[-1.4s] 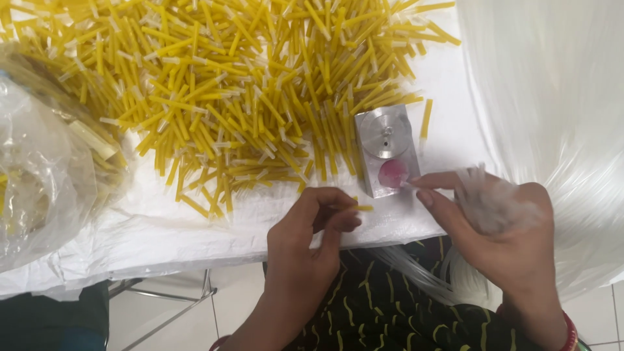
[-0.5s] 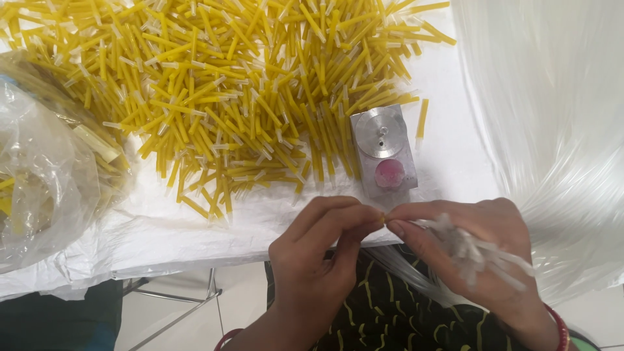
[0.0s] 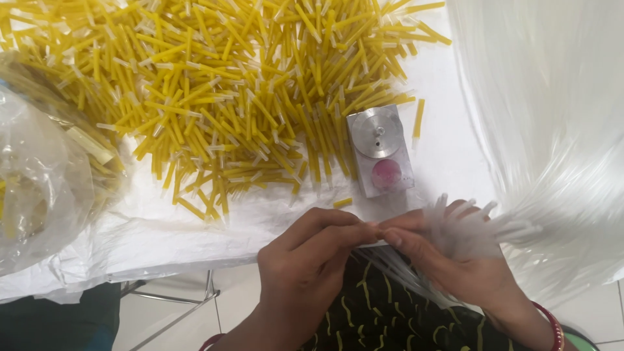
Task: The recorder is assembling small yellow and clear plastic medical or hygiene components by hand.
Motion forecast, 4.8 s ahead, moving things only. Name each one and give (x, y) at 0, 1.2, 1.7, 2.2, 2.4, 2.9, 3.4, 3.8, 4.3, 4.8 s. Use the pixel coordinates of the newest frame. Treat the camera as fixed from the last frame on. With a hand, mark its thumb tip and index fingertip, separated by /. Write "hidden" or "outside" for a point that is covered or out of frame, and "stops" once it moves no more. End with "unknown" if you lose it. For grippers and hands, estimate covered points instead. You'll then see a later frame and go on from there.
bundle of clear plastic tubes: (463, 230) (412, 281) (485, 217) (459, 193) (477, 196) (478, 219) (490, 242) (453, 223) (462, 207) (427, 231)
yellow tube with clear tip: (363, 232) (277, 263) hidden hidden hidden hidden hidden hidden hidden hidden
yellow tube with clear tip: hidden hidden hidden hidden hidden (346, 189) (367, 202) (367, 209) hidden hidden
left hand: (356, 236)/(370, 224) (239, 166)/(231, 135) (291, 173)/(303, 145) (336, 186)/(343, 162) (321, 205)/(340, 163) (336, 195)/(341, 180) (370, 209)/(365, 192) (359, 217)/(371, 203) (352, 232)/(356, 223) (376, 247)/(380, 232)
right hand: (391, 234)/(380, 224) (407, 275)/(388, 229) (438, 219)/(436, 203) (413, 193)/(420, 176) (421, 193)/(419, 174) (413, 206)/(409, 185) (406, 208)/(408, 190) (387, 213)/(390, 207) (410, 208)/(402, 211) (399, 257)/(382, 191)

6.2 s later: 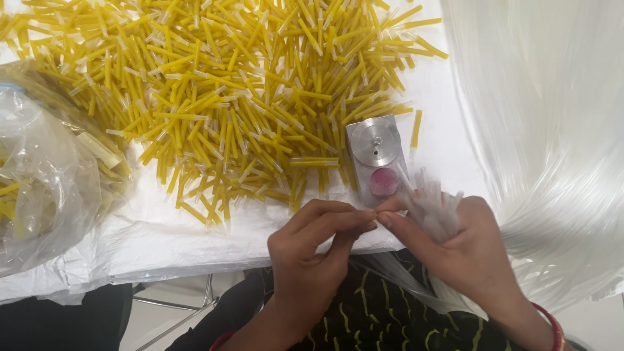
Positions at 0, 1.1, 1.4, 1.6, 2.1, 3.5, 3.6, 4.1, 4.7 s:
bundle of clear plastic tubes: (432, 210) (448, 234) (489, 196) (450, 197) (479, 247) (475, 221) (494, 206) (487, 219) (443, 233)
yellow tube with clear tip: (365, 215) (333, 228) (326, 231) (331, 229) hidden hidden hidden hidden hidden
yellow tube with clear tip: (314, 162) (314, 162) (313, 161) (338, 173) (370, 220) (325, 227) (323, 227) hidden hidden
yellow tube with clear tip: hidden hidden hidden hidden hidden hidden hidden (358, 201) (368, 217)
left hand: (360, 225)/(368, 212) (370, 237)/(375, 228) (314, 185)/(323, 161) (332, 185)/(334, 169) (373, 228)/(371, 211) (334, 215)/(344, 197) (309, 181)/(317, 162) (358, 205)/(350, 191) (360, 228)/(369, 216)
right hand: (391, 219)/(388, 214) (400, 250)/(395, 233) (433, 201)/(436, 193) (414, 201)/(418, 189) (406, 229)/(406, 217) (412, 232)/(406, 224) (425, 211)/(423, 203) (417, 211)/(415, 204) (393, 229)/(391, 216)

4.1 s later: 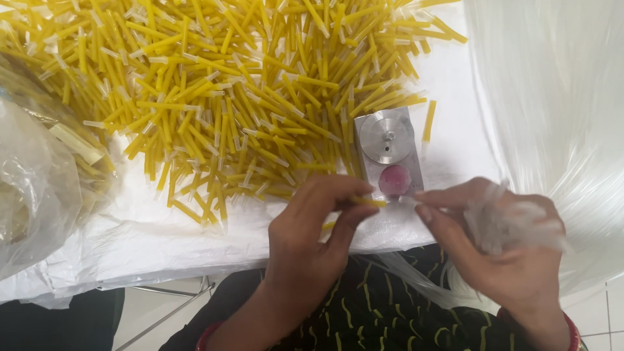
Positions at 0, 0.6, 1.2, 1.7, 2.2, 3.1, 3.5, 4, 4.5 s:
bundle of clear plastic tubes: (507, 222) (456, 236) (463, 230) (532, 206) (517, 220) (492, 259) (470, 245) (464, 228) (415, 265)
yellow tube with clear tip: (367, 202) (378, 219) (377, 232) hidden hidden hidden hidden hidden hidden
left hand: (367, 205)/(359, 191) (368, 231)/(379, 219) (380, 239)/(388, 229) (355, 260)/(362, 249) (347, 221)/(352, 206) (374, 228)/(374, 213) (367, 229)/(376, 216) (373, 239)/(388, 226) (382, 273)/(385, 254)
right hand: (429, 211)/(427, 204) (402, 230)/(400, 216) (411, 232)/(395, 228) (439, 218)/(423, 216) (443, 229)/(432, 222) (409, 230)/(406, 214) (398, 225)/(399, 212) (403, 231)/(393, 229) (387, 268)/(359, 184)

